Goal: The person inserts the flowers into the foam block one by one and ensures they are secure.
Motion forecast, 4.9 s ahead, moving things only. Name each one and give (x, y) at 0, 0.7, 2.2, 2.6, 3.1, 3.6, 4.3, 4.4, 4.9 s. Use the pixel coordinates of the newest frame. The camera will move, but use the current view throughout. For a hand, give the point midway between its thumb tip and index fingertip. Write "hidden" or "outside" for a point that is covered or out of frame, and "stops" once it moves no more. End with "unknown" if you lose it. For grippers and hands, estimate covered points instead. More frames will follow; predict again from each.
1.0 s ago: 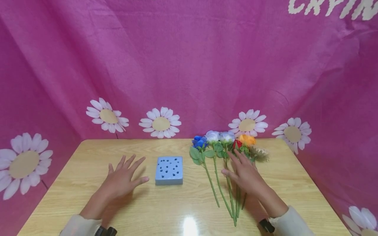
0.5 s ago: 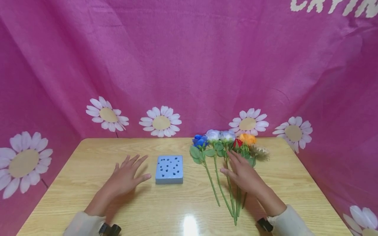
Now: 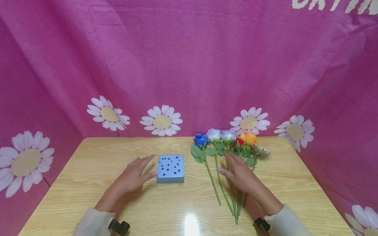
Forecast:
right hand: (222, 158) (217, 160) (210, 167) (211, 169) (211, 171) (210, 170) (208, 169) (207, 169) (203, 171)

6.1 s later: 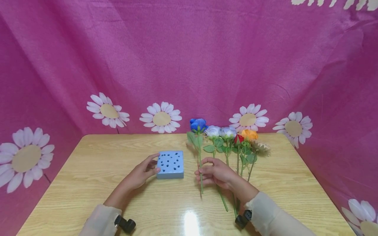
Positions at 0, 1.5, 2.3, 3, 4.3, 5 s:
blue artificial rose: (199, 146) (182, 124) (174, 115) (167, 114) (163, 122) (162, 125)
right hand: (201, 166) (183, 148) (173, 137) (167, 135) (164, 141) (164, 144)

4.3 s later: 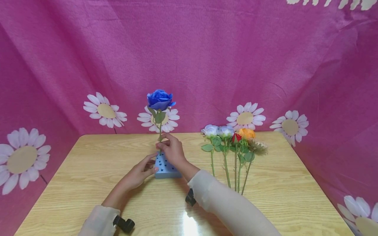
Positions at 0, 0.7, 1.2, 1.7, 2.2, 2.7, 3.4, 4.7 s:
right hand: (162, 141) (162, 143) (162, 143) (163, 144) (169, 144) (174, 146) (180, 150) (200, 158)

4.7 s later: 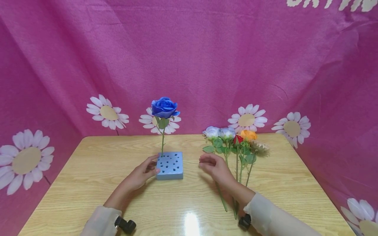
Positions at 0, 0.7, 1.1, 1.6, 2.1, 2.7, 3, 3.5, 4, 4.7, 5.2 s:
right hand: (202, 160) (214, 165) (215, 168) (215, 171) (215, 172) (216, 172) (216, 171) (214, 170) (211, 171) (208, 173) (207, 173)

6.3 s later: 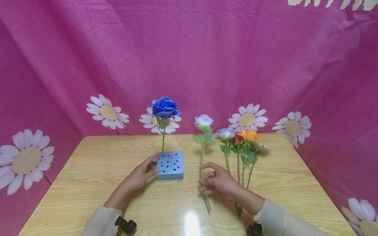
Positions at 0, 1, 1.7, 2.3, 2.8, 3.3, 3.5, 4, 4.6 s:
pale lavender artificial rose: (203, 150) (193, 131) (186, 119) (182, 111) (180, 107) (178, 104) (177, 102) stops
right hand: (202, 172) (195, 160) (188, 153) (183, 147) (179, 143) (176, 139) (175, 137) stops

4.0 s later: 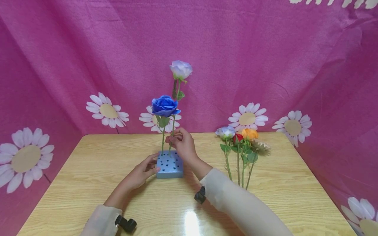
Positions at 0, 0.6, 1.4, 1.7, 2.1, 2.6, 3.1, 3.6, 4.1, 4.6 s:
right hand: (174, 135) (173, 137) (172, 142) (171, 142) (171, 142) (174, 142) (177, 143) (182, 144) (188, 145) (195, 148)

